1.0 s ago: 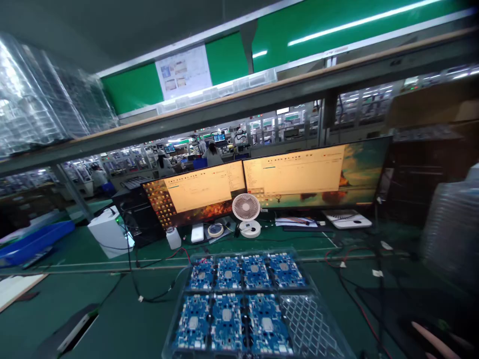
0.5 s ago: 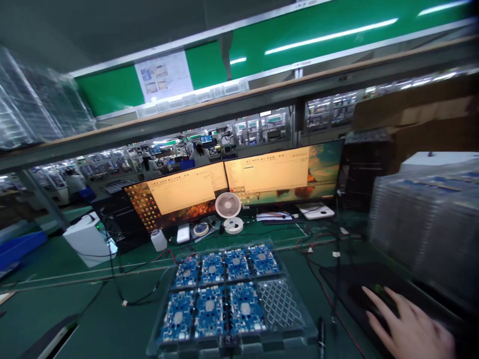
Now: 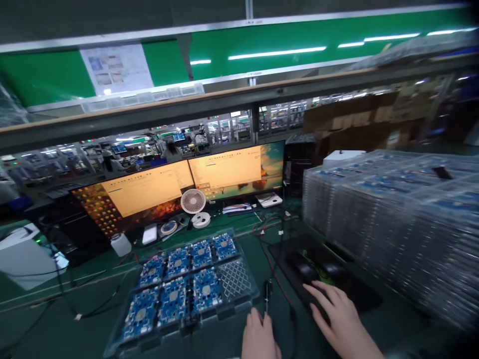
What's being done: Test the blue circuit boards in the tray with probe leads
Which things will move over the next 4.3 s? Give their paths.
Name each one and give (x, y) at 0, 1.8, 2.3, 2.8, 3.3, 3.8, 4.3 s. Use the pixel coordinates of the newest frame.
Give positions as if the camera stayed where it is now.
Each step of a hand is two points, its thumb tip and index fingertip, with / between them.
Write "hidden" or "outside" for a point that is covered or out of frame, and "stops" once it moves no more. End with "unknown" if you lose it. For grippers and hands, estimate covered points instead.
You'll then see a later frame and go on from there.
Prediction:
red and black power lead: (275, 277) hidden (265, 261) (250, 248) (254, 241) (240, 247) (246, 247)
yellow probe lead: hidden hidden (253, 306) (219, 254) (217, 244) (206, 243) (206, 242)

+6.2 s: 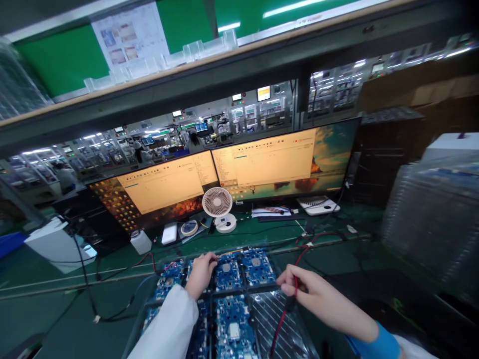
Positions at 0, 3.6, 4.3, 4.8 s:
red and black power lead: (293, 297) (341, 294) (334, 283) (334, 283)
blue circuit board: (228, 271) (228, 274) (201, 276) (220, 268)
left hand: (214, 262)/(218, 261) (237, 264)/(237, 265) (216, 261)/(220, 262) (208, 263)/(210, 266)
right hand: (282, 284)/(294, 292) (364, 353)/(342, 332) (260, 257)/(264, 256) (257, 253)/(261, 251)

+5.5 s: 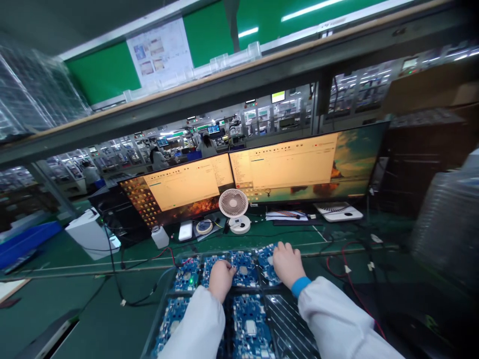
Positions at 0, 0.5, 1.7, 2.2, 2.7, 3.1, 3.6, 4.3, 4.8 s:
blue circuit board: (242, 270) (252, 263) (242, 269) stops
blue circuit board: (251, 327) (251, 327) (251, 327) (251, 327) (270, 322) (269, 336) (265, 319) (247, 323) (223, 337)
left hand: (234, 269)/(233, 270) (253, 262)/(249, 248) (233, 333)/(237, 330) (237, 332)/(242, 332) (260, 345)/(267, 345) (246, 331)/(235, 310) (218, 327)/(220, 319) (208, 310)/(214, 316) (212, 329)/(218, 338)
right hand: (273, 255)/(277, 253) (265, 259)/(259, 260) (275, 268)/(277, 258) (276, 280)/(272, 267) (276, 323)/(273, 289) (266, 317)/(256, 278) (259, 294)/(257, 277) (259, 315)/(253, 308) (237, 343)/(235, 315)

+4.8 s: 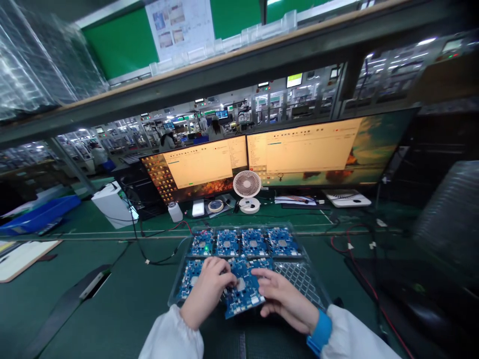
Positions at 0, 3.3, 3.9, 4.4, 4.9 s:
red and black power lead: (365, 282) (366, 298) (312, 261) (320, 252) (328, 251)
yellow probe lead: hidden (330, 310) (278, 252) (281, 245) (283, 246)
blue circuit board: (241, 286) (259, 282) stops
left hand: (232, 280)/(237, 287) (300, 350)/(314, 337) (265, 261)/(268, 258) (265, 255)/(264, 260) (260, 252)/(263, 249)
right hand: (257, 287)/(251, 272) (362, 300)/(334, 281) (300, 261)/(288, 246) (313, 229)/(300, 229) (317, 229)/(305, 231)

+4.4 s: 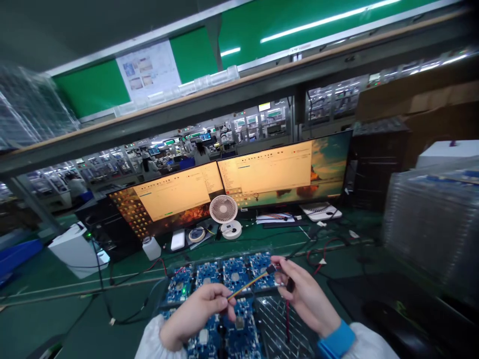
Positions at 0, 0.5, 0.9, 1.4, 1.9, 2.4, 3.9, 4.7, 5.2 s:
red and black power lead: (290, 286) (296, 285) (307, 278) (294, 297) (311, 303) (308, 309) (286, 289) (274, 272) (273, 273)
yellow probe lead: (249, 284) (251, 286) (247, 280) (236, 259) (239, 266) (240, 264) (246, 271) stops
left hand: (233, 300)/(235, 305) (226, 297)/(234, 290) (224, 288)/(230, 291) (219, 267)/(224, 265) (226, 273)/(230, 272) (227, 273)/(231, 273) (245, 287)/(249, 289) (239, 254)/(244, 254) (239, 255)/(243, 254)
right hand: (279, 260)/(271, 258) (282, 260)/(276, 261) (297, 250)/(290, 246) (295, 302)/(279, 288) (309, 301)/(306, 309) (307, 309)/(304, 315) (290, 293)/(298, 305) (299, 286)/(292, 280) (299, 288)/(291, 281)

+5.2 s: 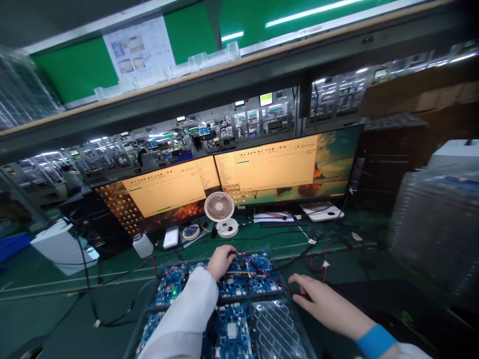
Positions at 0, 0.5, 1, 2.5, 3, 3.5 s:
red and black power lead: (269, 276) (270, 276) (269, 278) (270, 253) (270, 256) (269, 258)
right hand: (297, 294)/(288, 286) (297, 295)/(289, 286) (297, 295)/(288, 286) (293, 272)/(287, 272) (290, 278)/(285, 275) (288, 280)/(282, 277)

